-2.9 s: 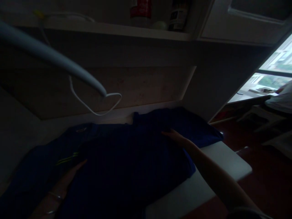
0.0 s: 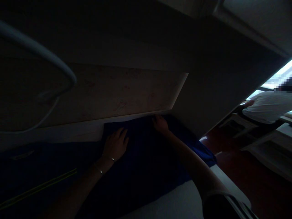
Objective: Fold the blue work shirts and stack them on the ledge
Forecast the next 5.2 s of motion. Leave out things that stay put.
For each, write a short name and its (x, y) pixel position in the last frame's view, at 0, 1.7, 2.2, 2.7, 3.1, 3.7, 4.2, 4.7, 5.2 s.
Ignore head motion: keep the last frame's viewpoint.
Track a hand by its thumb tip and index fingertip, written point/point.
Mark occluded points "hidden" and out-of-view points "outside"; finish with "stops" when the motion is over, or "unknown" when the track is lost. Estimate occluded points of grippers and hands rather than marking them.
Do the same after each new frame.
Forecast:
dark blue folded garment: (148, 158) (158, 169) outside stops
blue work shirt with yellow stripes: (36, 192) (36, 192) (36, 192) outside outside hidden outside outside outside
left hand: (127, 138)/(127, 131) (116, 211)/(127, 191) outside outside outside outside unknown
right hand: (152, 120)/(153, 115) (211, 146)/(212, 145) (161, 148)/(161, 143) unknown

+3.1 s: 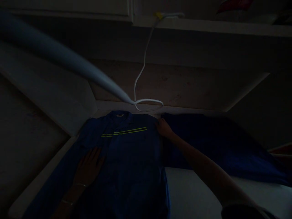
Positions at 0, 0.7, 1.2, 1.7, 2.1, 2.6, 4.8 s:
blue work shirt with yellow stripes: (114, 170) (131, 184) (129, 179) (131, 175) (137, 168) (148, 157) (146, 158)
left hand: (101, 160)/(102, 152) (118, 157)/(112, 147) unknown
right hand: (156, 123)/(156, 123) (180, 139)/(175, 134) (182, 149)/(183, 154) (198, 155)/(197, 152) (208, 149)/(209, 151) (200, 116)/(204, 114) (201, 122)/(201, 124)

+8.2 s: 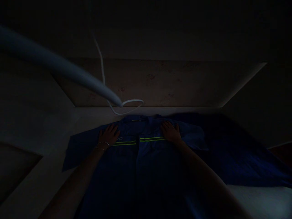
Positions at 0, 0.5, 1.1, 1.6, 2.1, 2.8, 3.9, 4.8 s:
blue work shirt with yellow stripes: (137, 170) (138, 169) (140, 174) (138, 186) (138, 186) (138, 186) (142, 187) (139, 178)
left hand: (119, 133)/(117, 127) (118, 134)/(118, 127) (118, 132)/(117, 126) (116, 208)/(116, 186) (114, 212)/(112, 188) (130, 216)/(131, 195) (70, 191)/(73, 195) (99, 139)/(100, 132)
right hand: (161, 128)/(160, 123) (182, 127)/(184, 123) (194, 135)/(194, 129) (183, 206)/(179, 184) outside (122, 174)/(119, 162) (107, 189)/(103, 179) (106, 187)/(102, 176)

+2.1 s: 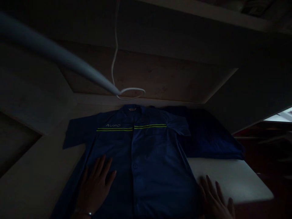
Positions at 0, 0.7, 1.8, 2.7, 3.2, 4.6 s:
blue work shirt with yellow stripes: (133, 161) (133, 161) (135, 161) (134, 154) (130, 151) (132, 159)
left hand: (113, 175)/(112, 159) (126, 177)/(127, 163) (74, 160)/(76, 165) (99, 122)/(99, 117) (114, 117)/(112, 113) (115, 177)/(113, 162)
right hand: (204, 195)/(197, 179) (121, 147)/(118, 139) (108, 158)/(104, 151) (107, 156)/(103, 149) (137, 119)/(135, 117) (141, 167)/(140, 155)

